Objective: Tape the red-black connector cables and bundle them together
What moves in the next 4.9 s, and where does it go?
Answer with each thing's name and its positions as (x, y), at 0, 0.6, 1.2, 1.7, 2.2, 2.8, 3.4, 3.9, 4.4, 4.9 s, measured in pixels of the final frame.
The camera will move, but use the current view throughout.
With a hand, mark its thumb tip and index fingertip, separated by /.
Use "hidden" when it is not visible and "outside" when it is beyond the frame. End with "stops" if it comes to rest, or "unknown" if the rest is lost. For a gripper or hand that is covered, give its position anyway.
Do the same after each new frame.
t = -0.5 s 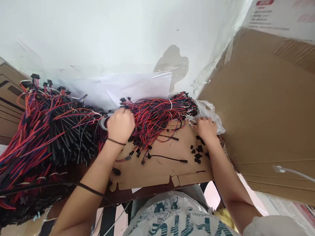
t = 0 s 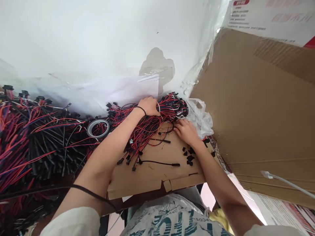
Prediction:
white plastic bag: (199, 118) (199, 118) (199, 118) (199, 118) (199, 118) (199, 133) (197, 124) (199, 123) stops
red-black cable bundle: (147, 114) (139, 98) (143, 100) (143, 111) (145, 115) stops
red-black cable bundle: hidden (145, 126) (148, 127) (164, 160) (145, 146) (144, 140) (144, 143) (142, 145) stops
left hand: (160, 115)/(156, 104) (145, 100)/(142, 92) (148, 103)/(147, 93) (158, 116)/(160, 106) unknown
right hand: (175, 128)/(174, 126) (165, 119)/(159, 111) (161, 124)/(158, 122) (193, 145)/(181, 139) (173, 139)/(165, 129) (186, 142)/(184, 128) (191, 125)/(188, 113) (175, 151)/(168, 150) (180, 153)/(173, 152) (159, 140)/(160, 141)

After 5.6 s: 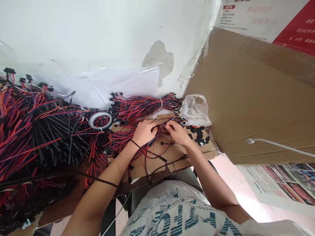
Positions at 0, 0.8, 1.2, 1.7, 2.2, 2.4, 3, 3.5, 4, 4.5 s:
red-black cable bundle: (144, 134) (145, 134) (146, 135) (145, 134) (145, 134) (145, 134) (145, 136) (145, 135) (150, 122) (147, 117)
left hand: (156, 127)/(161, 124) (164, 133)/(162, 121) (166, 132)/(164, 120) (166, 131)/(163, 121) (165, 130)/(163, 118) (162, 137)/(158, 122) (159, 137)/(157, 128) (163, 135)/(162, 123) (163, 121)/(160, 113) (159, 110)/(157, 107)
right hand: (167, 127)/(168, 130) (173, 125)/(173, 120) (174, 124)/(181, 106) (181, 124)/(185, 109) (176, 130)/(173, 118) (173, 129)/(171, 120) (163, 127)/(158, 106) (184, 133)/(181, 134) (186, 115)/(178, 115) (168, 113)/(164, 113)

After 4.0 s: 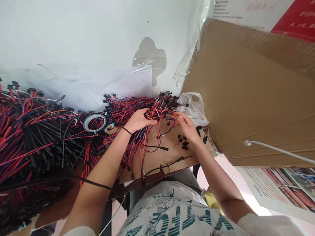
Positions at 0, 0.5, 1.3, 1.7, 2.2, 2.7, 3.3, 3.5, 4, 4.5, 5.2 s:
red-black cable bundle: (143, 125) (140, 119) (143, 121) (144, 122) (144, 122) (145, 124) (144, 132) (144, 132) (142, 136) (141, 138) (139, 137)
left hand: (157, 122)/(155, 114) (151, 112)/(151, 109) (156, 119)/(154, 109) (155, 121)/(155, 105) (155, 124)/(157, 112) (158, 122)/(156, 111) (160, 126)/(157, 114) (160, 125)/(157, 115) (159, 131)/(150, 122) (156, 127)/(149, 125) (154, 127)/(148, 124)
right hand: (179, 116)/(172, 116) (162, 114)/(158, 114) (156, 119)/(155, 119) (160, 119)/(161, 120) (160, 120)/(159, 119) (166, 117)/(166, 119) (171, 121)/(172, 124) (181, 115)/(177, 116) (163, 116)/(159, 118) (158, 122)/(156, 124) (158, 123)/(160, 125)

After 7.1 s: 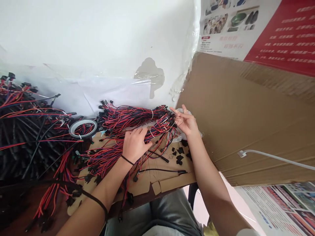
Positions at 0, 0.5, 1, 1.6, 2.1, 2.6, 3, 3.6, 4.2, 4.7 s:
red-black cable bundle: (133, 144) (132, 140) (131, 141) (131, 141) (135, 137) (138, 139) (140, 139) (134, 136) stops
left hand: (149, 140)/(147, 134) (143, 133)/(140, 128) (143, 131)/(138, 126) (147, 135)/(143, 124) (162, 127)/(153, 115) (159, 131)/(152, 118) (161, 135)/(157, 123) (154, 127)/(141, 116) (153, 121)/(140, 111) (153, 119)/(140, 109)
right hand: (177, 115)/(182, 103) (173, 117)/(179, 104) (167, 121)/(172, 102) (168, 121)/(172, 104) (168, 120)/(170, 105) (184, 113)/(191, 100) (188, 116)/(188, 98) (184, 113)/(186, 101) (174, 115)/(178, 106) (180, 114)/(184, 103)

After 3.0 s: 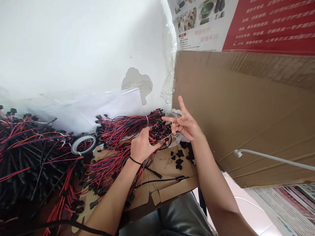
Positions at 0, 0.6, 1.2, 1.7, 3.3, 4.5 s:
red-black cable bundle: (135, 148) (128, 147) (127, 146) (128, 144) (141, 150) (145, 150)
left hand: (157, 141)/(150, 129) (147, 135)/(132, 126) (146, 129)/(130, 121) (145, 127)/(131, 120) (171, 118)/(166, 119) (166, 142)/(164, 123)
right hand: (175, 120)/(177, 100) (173, 116)/(176, 103) (164, 120)/(170, 109) (168, 118)/(173, 106) (174, 113)/(187, 98) (169, 113)/(173, 103)

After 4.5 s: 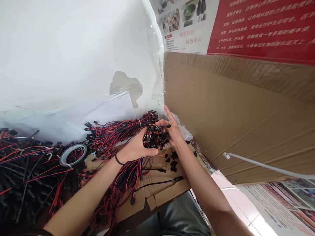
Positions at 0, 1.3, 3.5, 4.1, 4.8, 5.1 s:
red-black cable bundle: (138, 159) hidden (125, 156) (123, 155) (125, 157) (129, 161)
right hand: (160, 119)/(165, 107) (160, 125)/(162, 112) (132, 140)/(142, 144) (146, 139)/(149, 141) (149, 143)/(152, 147) (148, 141)/(153, 146)

